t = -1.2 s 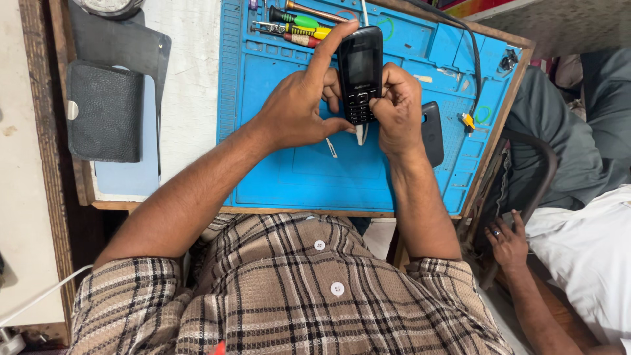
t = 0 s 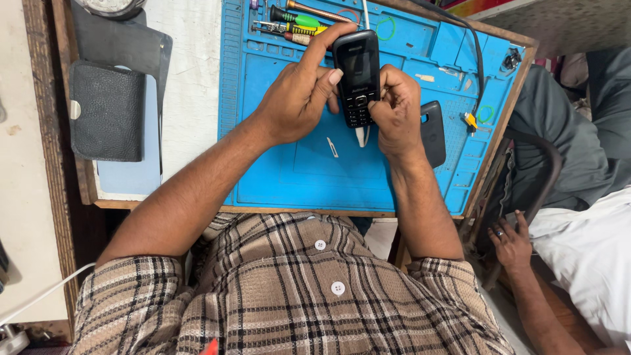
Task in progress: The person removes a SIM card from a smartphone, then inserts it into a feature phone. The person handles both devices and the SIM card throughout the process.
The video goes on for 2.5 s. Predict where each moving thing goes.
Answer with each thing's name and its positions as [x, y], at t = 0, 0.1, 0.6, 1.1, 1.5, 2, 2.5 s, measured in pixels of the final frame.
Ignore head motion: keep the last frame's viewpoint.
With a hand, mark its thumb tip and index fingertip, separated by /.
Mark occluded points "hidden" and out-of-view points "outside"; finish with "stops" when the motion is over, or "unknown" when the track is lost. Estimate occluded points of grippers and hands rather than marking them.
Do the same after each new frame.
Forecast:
black feature phone: [358, 79] [358, 79] [348, 88] [349, 88] [350, 90] [347, 90] [338, 49]
white charging cable: [361, 136] [361, 136] [362, 141] [367, 142] [370, 141] [370, 140] [394, 94]
left hand: [339, 72]/[343, 25] [339, 72]/[345, 23] [347, 82]/[348, 57] [351, 86]/[361, 38] [346, 110]/[367, 45] [343, 113]/[364, 46] [335, 77]/[312, 1]
right hand: [374, 101]/[371, 100] [374, 102]/[371, 100] [369, 111]/[370, 107] [365, 109]/[369, 109] [364, 110]/[370, 109] [363, 110]/[368, 109] [376, 99]/[396, 68]

